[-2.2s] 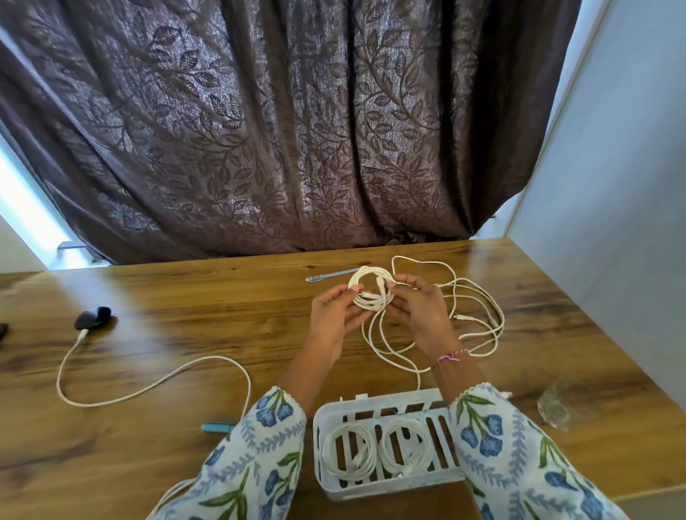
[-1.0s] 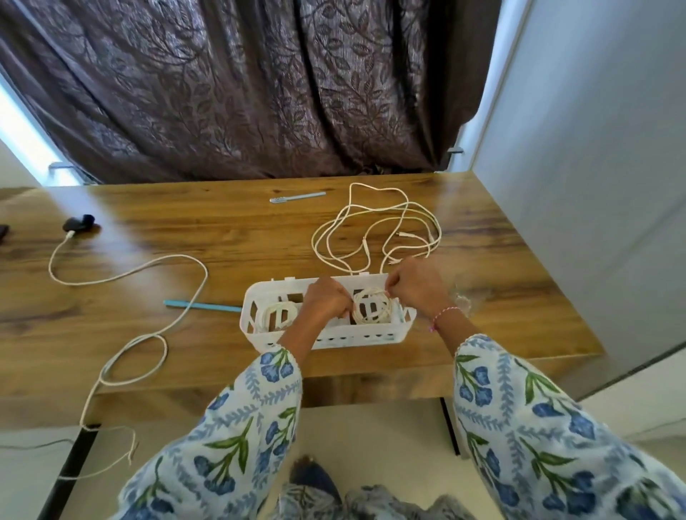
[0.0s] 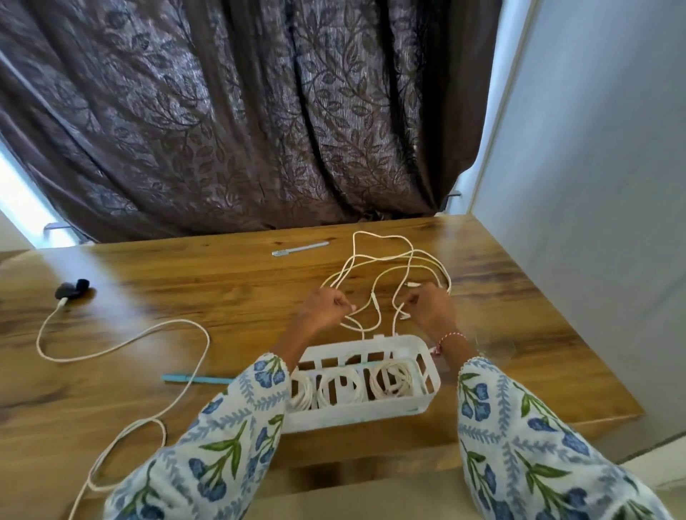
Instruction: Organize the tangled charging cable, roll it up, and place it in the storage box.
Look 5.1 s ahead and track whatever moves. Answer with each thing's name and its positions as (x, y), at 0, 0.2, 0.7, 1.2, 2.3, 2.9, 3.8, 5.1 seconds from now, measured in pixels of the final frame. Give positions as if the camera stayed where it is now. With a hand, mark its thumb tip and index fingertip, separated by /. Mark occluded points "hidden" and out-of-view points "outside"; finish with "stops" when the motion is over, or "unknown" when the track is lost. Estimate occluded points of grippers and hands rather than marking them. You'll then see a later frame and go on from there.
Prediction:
white charging cable: (381, 273) (381, 273) (370, 286) (357, 255) (356, 234) (351, 186) (340, 225) (274, 200)
left hand: (355, 307)/(351, 311) (358, 301)/(355, 303) (374, 272)/(376, 271) (342, 194)/(352, 206) (344, 202)/(359, 192) (283, 170)/(293, 173) (331, 196)/(338, 206) (222, 189)/(227, 189)
right hand: (412, 318)/(400, 320) (395, 322)/(392, 324) (379, 262)/(369, 259) (380, 210)/(374, 212) (381, 178)/(377, 172) (381, 202)/(374, 191) (336, 197)/(333, 192) (319, 221)/(311, 216)

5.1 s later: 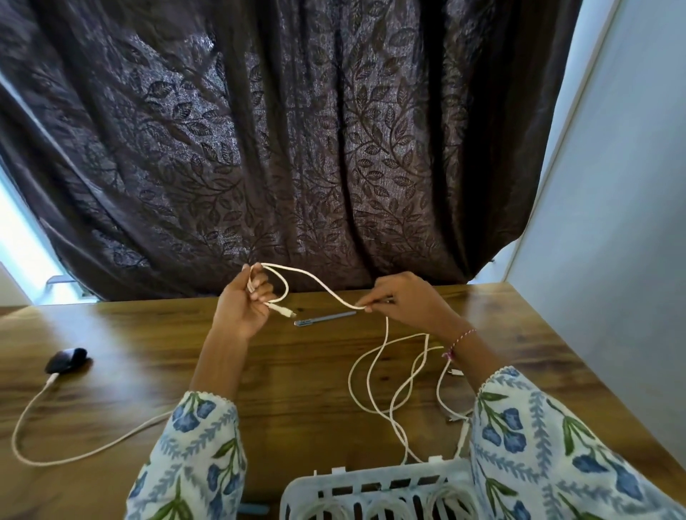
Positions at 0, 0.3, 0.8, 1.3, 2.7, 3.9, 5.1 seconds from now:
white charging cable: (311, 279) (315, 300) (367, 322) (346, 311) (355, 331) (321, 319) (361, 360)
left hand: (254, 264)/(260, 268) (299, 270)/(309, 282) (352, 292)/(360, 305) (324, 286)/(325, 304) (346, 301)/(344, 319) (302, 296)/(306, 305) (369, 334)/(376, 350)
right hand: (364, 308)/(353, 301) (344, 309)/(333, 306) (362, 291)/(351, 285) (386, 290)/(378, 280) (361, 327)/(355, 297) (389, 334)/(380, 325) (372, 340)/(375, 341)

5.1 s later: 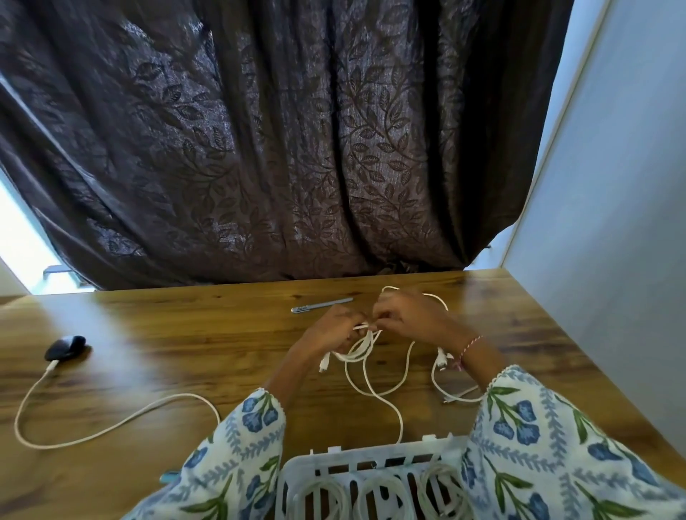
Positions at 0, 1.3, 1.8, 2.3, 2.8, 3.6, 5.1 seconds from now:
white charging cable: (356, 343) (361, 331) (369, 328) (346, 317) (360, 317) stops
left hand: (365, 318)/(371, 334) (351, 303)/(359, 312) (355, 302)/(360, 314) (333, 289)/(335, 304) (346, 294)/(350, 307) (357, 304)/(364, 301) (356, 306)/(360, 312)
right hand: (367, 323)/(370, 325) (366, 332)/(355, 326) (372, 303)/(361, 298) (364, 304)/(350, 301) (382, 307)/(377, 295) (370, 311)/(367, 309) (370, 344)/(366, 327)

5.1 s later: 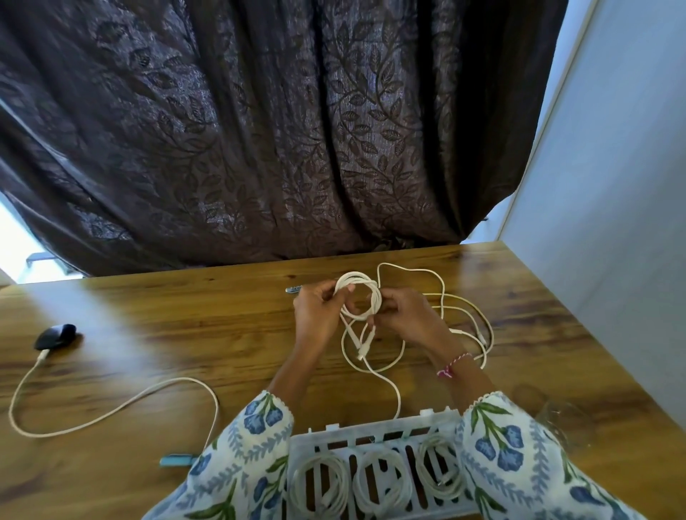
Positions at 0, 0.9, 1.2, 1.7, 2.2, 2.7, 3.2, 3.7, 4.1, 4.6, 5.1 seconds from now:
white charging cable: (357, 297) (374, 292) (376, 297) (377, 308) (377, 301) (377, 305) (362, 334) (346, 398) (328, 474) (315, 479) (315, 488)
left hand: (350, 284)/(355, 290) (368, 286)/(376, 294) (373, 295)/(377, 294) (374, 308)/(381, 309) (373, 310)/(381, 307) (373, 315)/(381, 308) (362, 337)/(366, 329) (328, 386)/(333, 378) (291, 460)/(298, 449) (286, 449)/(291, 436) (324, 386)/(327, 384)
right hand: (366, 322)/(361, 305) (380, 302)/(377, 301) (386, 307)/(380, 307) (392, 304)/(380, 301) (404, 308)/(401, 304) (393, 304)/(382, 301) (376, 329)/(366, 330) (360, 395)/(361, 396) (344, 471)/(345, 463) (317, 471)/(330, 469) (379, 408)/(374, 421)

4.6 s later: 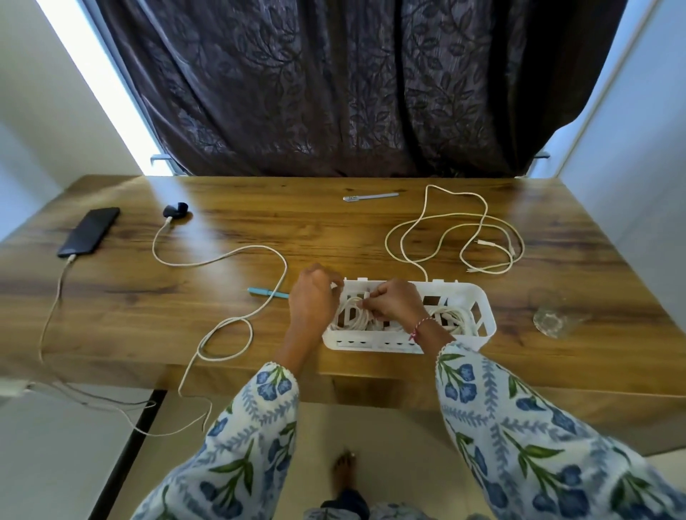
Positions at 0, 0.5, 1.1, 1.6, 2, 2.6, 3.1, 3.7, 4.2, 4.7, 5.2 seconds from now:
white charging cable: (454, 206) (454, 206) (454, 212) (453, 200) (428, 179) (421, 129) (404, 137) (390, 143) (383, 147) (377, 161) (350, 163)
left hand: (336, 282)/(340, 278) (369, 245)/(371, 248) (422, 237)/(429, 233) (424, 189)/(429, 205) (396, 150)/(393, 177) (330, 86)/(334, 97) (313, 89)/(324, 93) (366, 106)/(380, 111) (351, 109)/(343, 118) (349, 117)/(337, 129) (325, 129)/(331, 129)
right hand: (356, 304)/(365, 307) (408, 266)/(403, 272) (416, 264)/(429, 273) (419, 206)/(409, 205) (422, 162)/(419, 149) (426, 121)/(422, 114) (422, 123)/(417, 119) (375, 102)/(370, 97) (402, 109)/(399, 95) (412, 118)/(407, 104) (376, 162)/(367, 158)

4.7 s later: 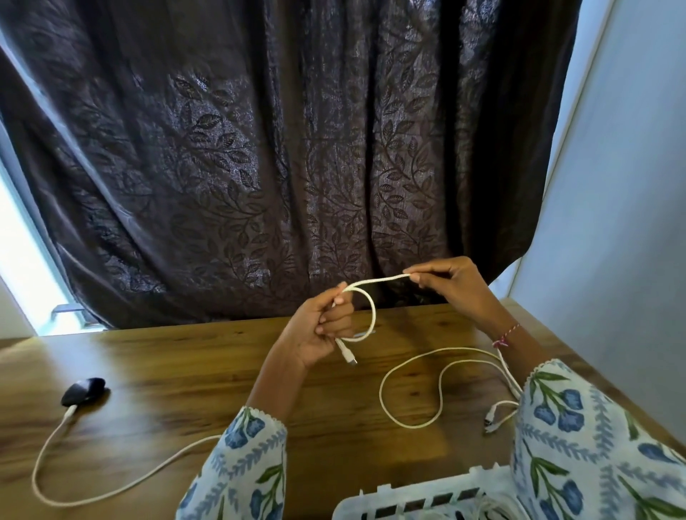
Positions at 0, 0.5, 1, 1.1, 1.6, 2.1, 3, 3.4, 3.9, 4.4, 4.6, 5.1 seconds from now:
white charging cable: (359, 307) (327, 309) (364, 331) (360, 326) (350, 325) (292, 308) (357, 343) (335, 332) (309, 325) (354, 352) (346, 354) (352, 360)
left hand: (348, 284)/(341, 302) (310, 287)/(321, 291) (358, 305)/(362, 321) (351, 297)/(351, 316) (339, 300)/(339, 314) (269, 290)/(275, 299) (348, 322)/(352, 333) (324, 305)/(320, 326) (289, 303)/(297, 314) (350, 323)/(360, 336) (352, 329)/(358, 341) (345, 331)/(348, 348)
right hand: (412, 279)/(404, 265) (378, 325)/(366, 320) (367, 305)/(360, 300) (372, 297)/(364, 292) (377, 297)/(367, 290) (391, 315)/(382, 306) (353, 317)/(345, 314) (388, 299)/(380, 285) (368, 337)/(361, 332) (345, 339)/(351, 339) (359, 333)/(356, 330) (359, 337)/(350, 330)

